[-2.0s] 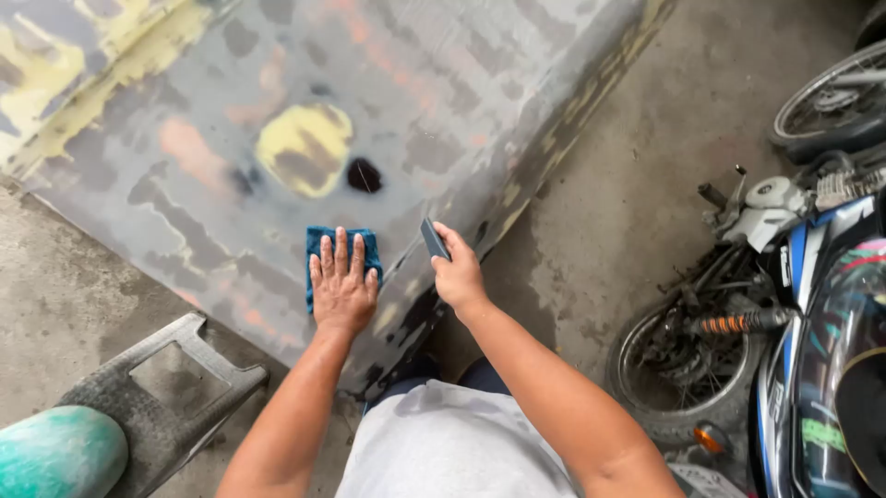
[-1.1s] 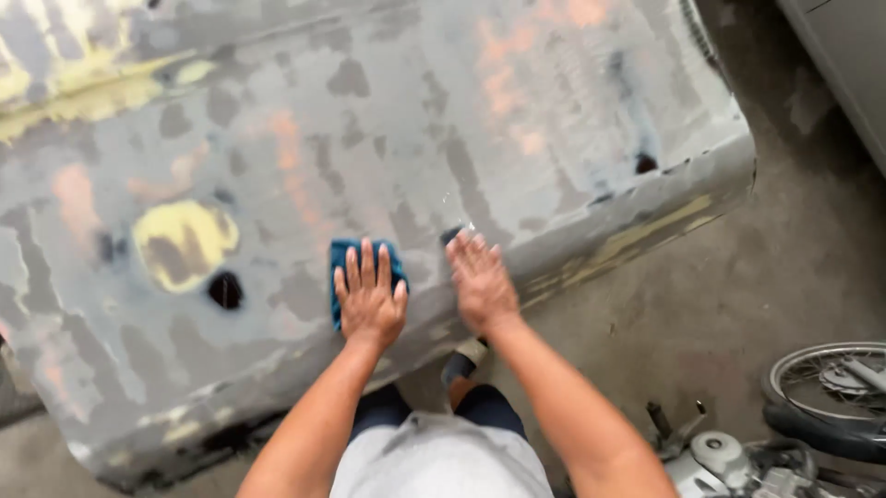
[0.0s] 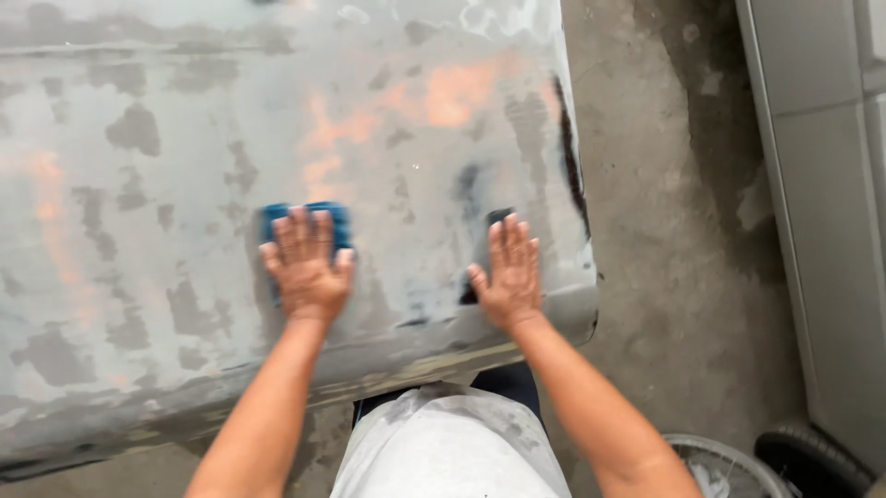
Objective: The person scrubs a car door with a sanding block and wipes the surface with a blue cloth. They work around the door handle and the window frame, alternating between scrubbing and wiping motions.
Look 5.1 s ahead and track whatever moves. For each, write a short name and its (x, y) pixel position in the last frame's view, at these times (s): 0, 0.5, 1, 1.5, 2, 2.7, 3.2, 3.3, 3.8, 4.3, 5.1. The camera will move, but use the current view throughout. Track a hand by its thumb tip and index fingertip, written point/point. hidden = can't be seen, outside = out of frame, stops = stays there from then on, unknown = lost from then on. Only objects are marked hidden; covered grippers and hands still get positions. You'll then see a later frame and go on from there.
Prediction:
blue cloth: (305, 242) (471, 237) (496, 258) (468, 162) (458, 50) (441, 8) (364, 96) (363, 85) (371, 17) (437, 99) (413, 96)
dark sanding block: (501, 223) (532, 219) (536, 201) (495, 75) outside outside (345, 0) outside outside outside outside
left hand: (346, 254)/(317, 211) (507, 234)/(476, 202) (541, 269)/(517, 238) (509, 150)/(464, 137) (497, 33)/(446, 8) outside (363, 62)/(331, 91) (352, 47)/(328, 85) outside/(346, 9) (418, 69)/(402, 111) (403, 55)/(381, 99)
right hand: (472, 267)/(499, 224) (553, 252)/(534, 221) (560, 244)/(546, 211) (545, 128)/(509, 90) outside outside outside outside outside outside outside

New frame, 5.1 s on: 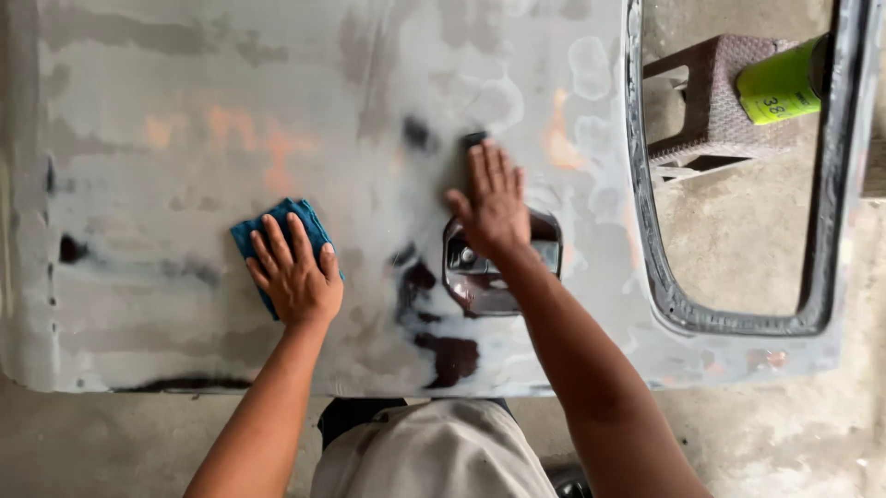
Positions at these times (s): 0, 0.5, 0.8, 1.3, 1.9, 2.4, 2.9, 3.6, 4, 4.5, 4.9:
blue cloth: (284, 249) (550, 122) (546, 177) (345, 144) (529, 38) (448, 38) (313, 113) (317, 108) (316, 106) (314, 101) (311, 100)
dark sanding block: (476, 145) (639, 202) (644, 208) (436, 163) (624, 132) (632, 134) (612, 106) (571, 30) (580, 41) (480, 32) (364, 27)
left hand: (329, 250)/(291, 219) (583, 161)/(580, 113) (567, 217)/(583, 174) (386, 144)/(348, 110) (562, 67)/(558, 16) (478, 71)/(470, 21) (359, 114)/(317, 79) (362, 116)/(320, 76) stops
right hand: (451, 192)/(479, 146) (607, 236)/(639, 205) (606, 242)/(642, 212) (439, 228)/(436, 170) (584, 167)/(625, 135) (588, 165)/(633, 136) (552, 136)/(608, 109) (542, 69)/(569, 35) (540, 84)/(582, 46) (463, 93)/(478, 41) (386, 84)/(385, 19)

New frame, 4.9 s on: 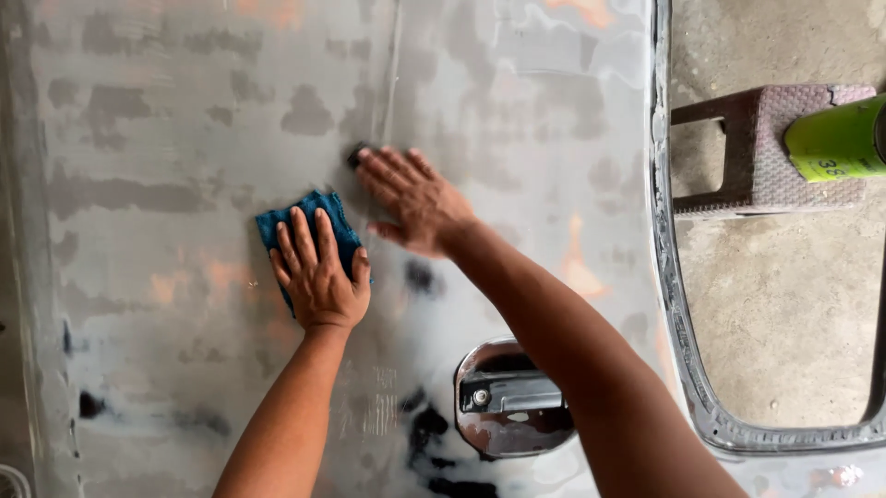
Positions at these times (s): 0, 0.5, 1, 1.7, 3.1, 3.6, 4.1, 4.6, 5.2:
blue cloth: (309, 242) (310, 246) (315, 240) (435, 202) (558, 270) (323, 293) (322, 285) (325, 288) (325, 292)
dark sanding block: (361, 158) (400, 162) (617, 254) (632, 259) (632, 261) (633, 261) (477, 266) (554, 244) (481, 191)
left hand: (364, 249)/(320, 210) (364, 252)/(321, 212) (367, 243)/(325, 202) (470, 235)/(464, 184) (579, 308)/(592, 257) (371, 301)/(335, 262) (369, 295)/(333, 257) stops
right hand: (387, 212)/(383, 146) (403, 236)/(401, 175) (577, 305)/(617, 256) (592, 300)/(633, 260) (595, 301)/(631, 261) (587, 299)/(634, 260) (479, 338)/(475, 273) (504, 301)/(552, 248) (449, 258)/(474, 195)

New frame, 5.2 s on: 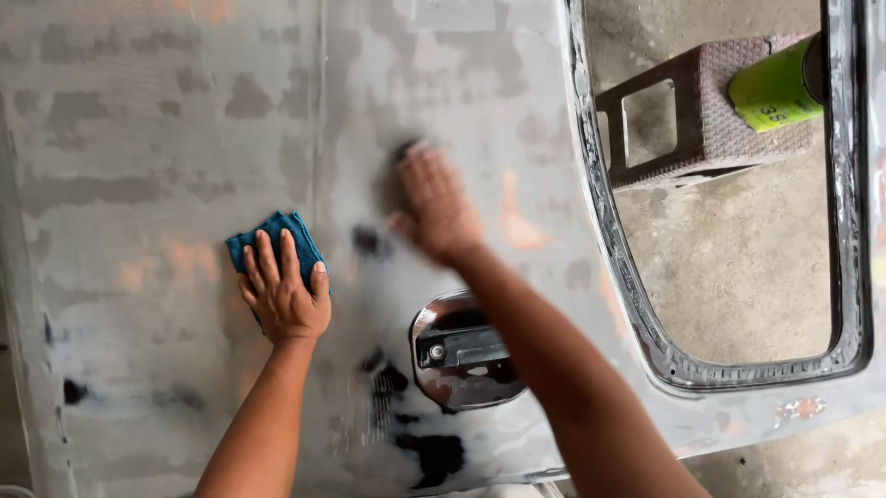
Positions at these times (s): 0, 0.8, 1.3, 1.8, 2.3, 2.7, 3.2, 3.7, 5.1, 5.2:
blue cloth: (277, 261) (278, 258) (528, 235) (553, 408) (364, 469) (387, 467) (622, 363) (603, 443) (348, 266) (352, 268)
dark sanding block: (413, 154) (419, 243) (603, 300) (652, 388) (492, 450) (693, 420) (722, 408) (697, 400) (577, 236) (490, 217)
left hand: (319, 262)/(282, 231) (321, 265)/(283, 232) (563, 268)/(560, 222) (570, 456)/(592, 416) (403, 481)/(381, 446) (427, 468)/(404, 437) (657, 386)/(662, 350) (639, 468)/(630, 428) (396, 278)/(362, 241) (396, 281)/(363, 243)
right hand: (389, 219)/(407, 158) (416, 306)/(421, 247) (572, 350)/(605, 304) (616, 428)/(652, 388) outside/(501, 443) (650, 449)/(691, 414) (695, 464)/(722, 407) (684, 463)/(695, 403) (530, 283)/(577, 236) (457, 277)/(484, 218)

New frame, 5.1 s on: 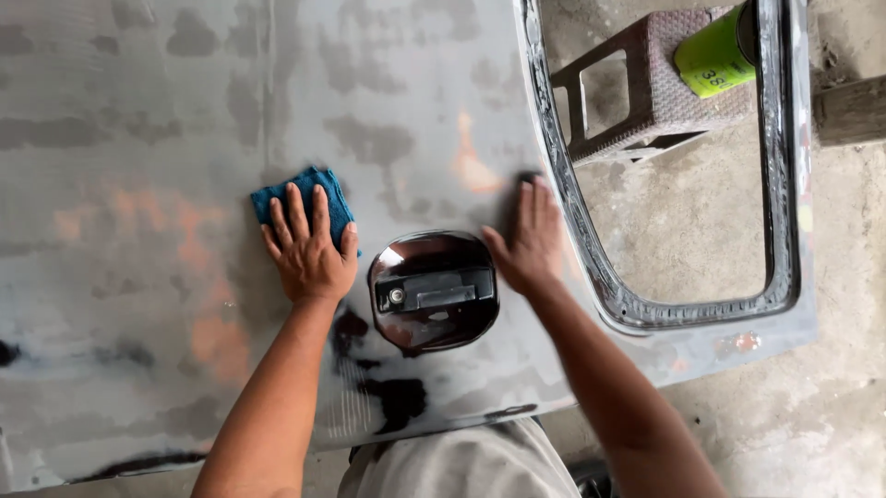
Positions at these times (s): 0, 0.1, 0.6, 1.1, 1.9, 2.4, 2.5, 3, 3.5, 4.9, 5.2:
blue cloth: (303, 213) (306, 215) (312, 222) (513, 169) (555, 201) (557, 218) (562, 234) (544, 311) (540, 292) (499, 131) (499, 129)
dark sanding block: (529, 184) (445, 166) (497, 154) (544, 248) (572, 293) (592, 305) (598, 310) (603, 330) (583, 230) (596, 218) (561, 121)
left hand: (352, 226)/(317, 188) (353, 229)/(319, 190) (358, 224)/(323, 188) (537, 201)/(530, 155) (561, 239)/(574, 206) (584, 254)/(581, 214) (589, 271)/(587, 232) (572, 338)/(567, 297) (569, 318)/(558, 276) (534, 152)/(518, 107) (536, 153)/(520, 108)
right hand: (486, 232)/(529, 184) (414, 225)/(440, 168) (465, 216)/(500, 157) (532, 302)/(546, 255) (585, 335)/(578, 300) (603, 344)/(599, 312) (608, 349)/(606, 317) (612, 362)/(613, 334) (579, 262)/(584, 228) (589, 223)/(593, 205) (554, 129)/(566, 110)

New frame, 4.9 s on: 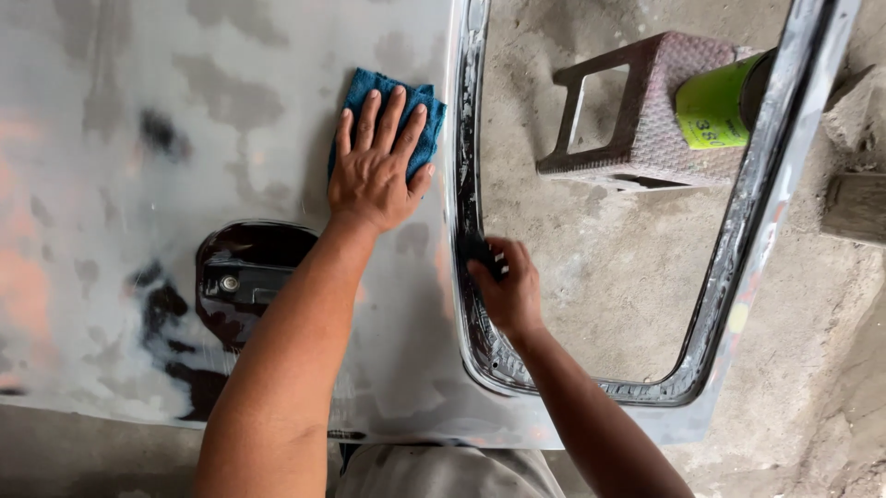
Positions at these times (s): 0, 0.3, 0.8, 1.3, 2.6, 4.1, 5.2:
blue cloth: (389, 126) (389, 124) (388, 124) (386, 124) (431, 125) (548, 406) (550, 422)
dark sanding block: (483, 257) (475, 133) (482, 155) (477, 176) (491, 260) (580, 355) (651, 416)
left hand: (428, 163)/(420, 103) (429, 165)/(420, 105) (429, 162)/(419, 102) (426, 164)/(418, 104) (472, 172)/(462, 116) (584, 434)/(573, 390) (573, 455)/(577, 418)
right hand: (473, 262)/(485, 241) (465, 141)/(484, 122) (475, 159)/(492, 145) (468, 180)/(485, 169) (482, 269)/(498, 248) (581, 367)/(586, 342) (647, 429)/(642, 409)

